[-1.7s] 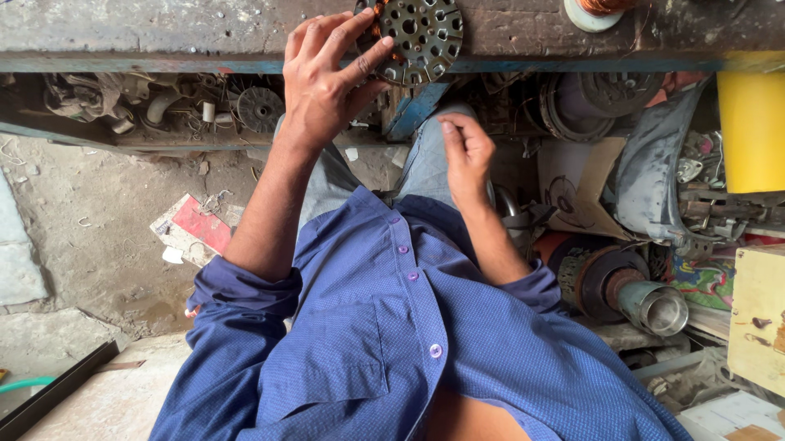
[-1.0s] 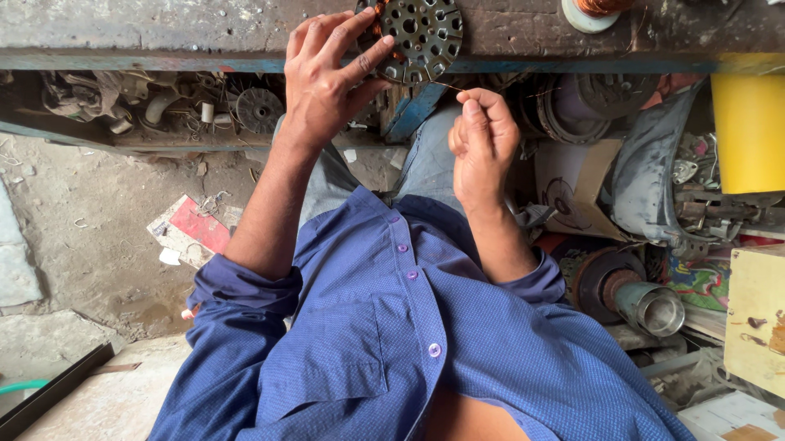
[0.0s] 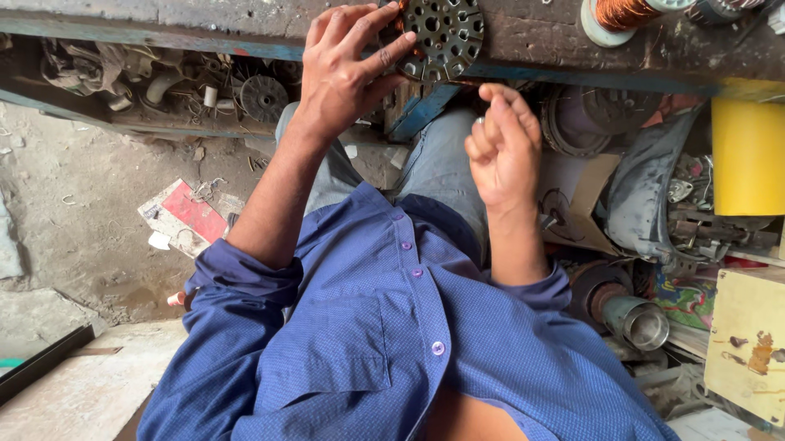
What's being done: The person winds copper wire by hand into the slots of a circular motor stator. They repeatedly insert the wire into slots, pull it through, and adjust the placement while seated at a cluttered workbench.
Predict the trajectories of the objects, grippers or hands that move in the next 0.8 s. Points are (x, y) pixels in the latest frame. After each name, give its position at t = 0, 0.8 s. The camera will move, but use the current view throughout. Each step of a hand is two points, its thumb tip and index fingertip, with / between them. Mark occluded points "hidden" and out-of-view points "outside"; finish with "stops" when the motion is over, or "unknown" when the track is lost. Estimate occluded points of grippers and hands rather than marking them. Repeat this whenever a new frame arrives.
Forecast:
right hand: (501, 100)/(486, 93) (459, 132)/(452, 127)

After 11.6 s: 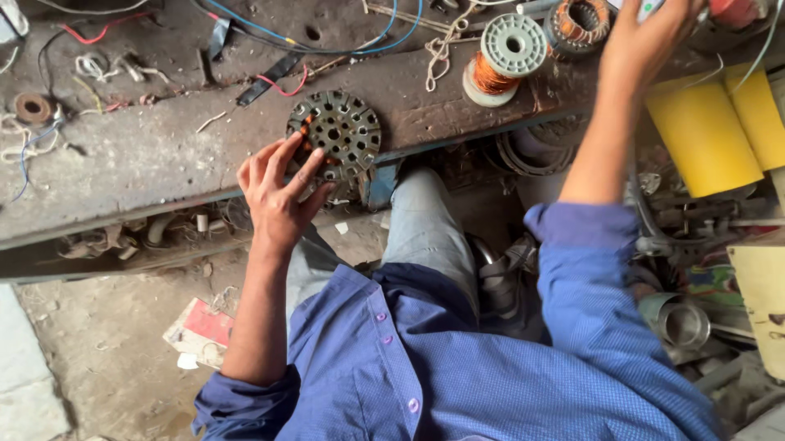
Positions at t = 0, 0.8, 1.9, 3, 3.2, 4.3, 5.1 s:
round slotted metal stator: (335, 135) (323, 151) (327, 136) (321, 124) (317, 119) (329, 128) (323, 127)
smartphone with lit screen: (650, 7) (548, 63) stops
left hand: (332, 187)/(322, 149) (328, 195)/(310, 161) (329, 183)/(308, 143) (321, 157)/(299, 123) (313, 138)/(296, 109) (329, 177)/(317, 141) (327, 171)/(311, 138)
right hand: outside (368, 181)/(376, 161) (376, 184)/(364, 184) (365, 172)/(353, 170) (353, 163)/(339, 164) (344, 199)/(340, 179) (390, 171)/(392, 187)

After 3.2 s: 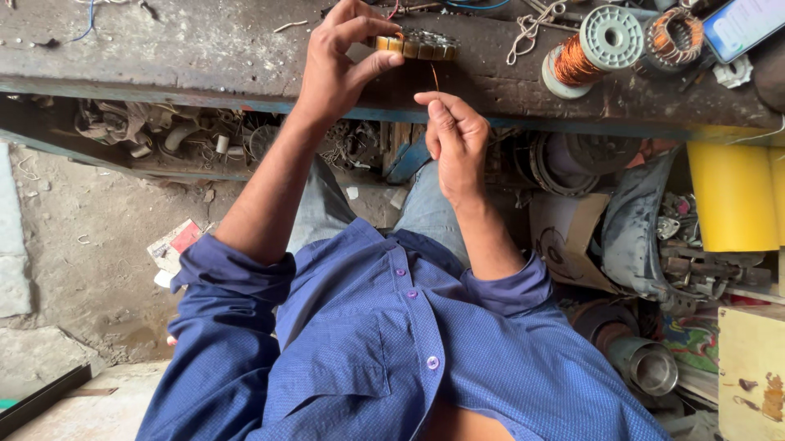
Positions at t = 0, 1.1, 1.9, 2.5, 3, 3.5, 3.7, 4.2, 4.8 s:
round slotted metal stator: (413, 45) (414, 63) (410, 59) (409, 68) (412, 70) (415, 63) (416, 61) (414, 79) (418, 80)
thin copper wire strand: (435, 78) hidden hidden (451, 122) (456, 117) (447, 123) (443, 125) (436, 129) (451, 121)
left hand: (405, 64)/(396, 27) (394, 116)/(399, 72) (395, 109)/(396, 66) (389, 114)/(397, 78) (391, 122)/(400, 79) (407, 102)/(394, 55) (415, 103)/(397, 48) (403, 132)/(407, 79) (401, 130)/(409, 80)
right hand: (435, 104)/(417, 102) (402, 144)/(401, 123) (450, 132)/(446, 149) (470, 129)/(460, 150) (484, 122)/(469, 143) (459, 139)/(445, 160) (449, 126)/(448, 114) (429, 141)/(426, 153) (453, 134)/(457, 154)

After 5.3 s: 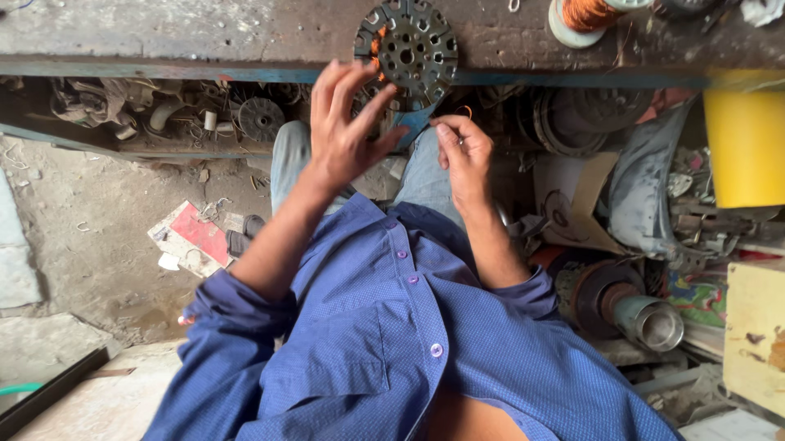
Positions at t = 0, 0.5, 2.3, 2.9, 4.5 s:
round slotted metal stator: (406, 55) (403, 52) hidden (406, 49) (414, 41)
thin copper wire strand: (466, 111) (429, 127) (437, 50) (431, 98) (423, 96)
left hand: (409, 127)/(395, 81) (405, 104)/(398, 63) (361, 20)/(347, 12) (389, 90)/(388, 56) (386, 99)/(375, 16)
right hand: (438, 128)/(432, 128) (439, 117)/(435, 126) (399, 52)/(392, 19) (389, 106)/(379, 78) (427, 108)/(434, 92)

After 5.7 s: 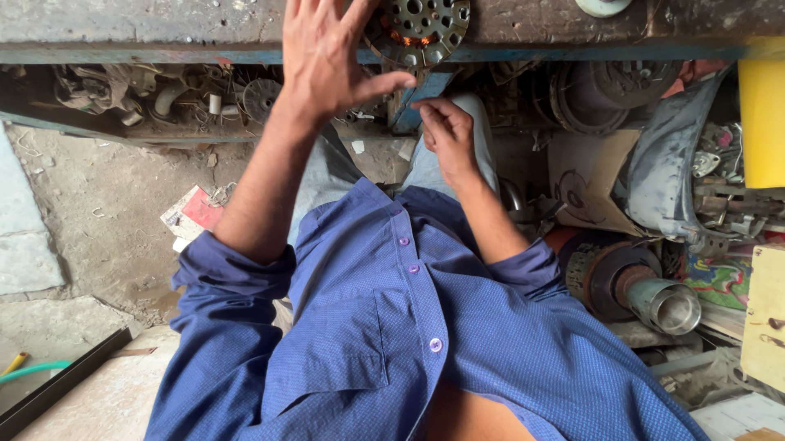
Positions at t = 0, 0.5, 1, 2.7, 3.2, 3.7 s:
left hand: (407, 83)/outside (426, 68)/outside unknown
right hand: (423, 109)/(414, 104) (446, 68)/(443, 68) (426, 98)/(417, 92) (403, 92)/(386, 89) (395, 110)/(381, 111) (440, 118)/(428, 115)

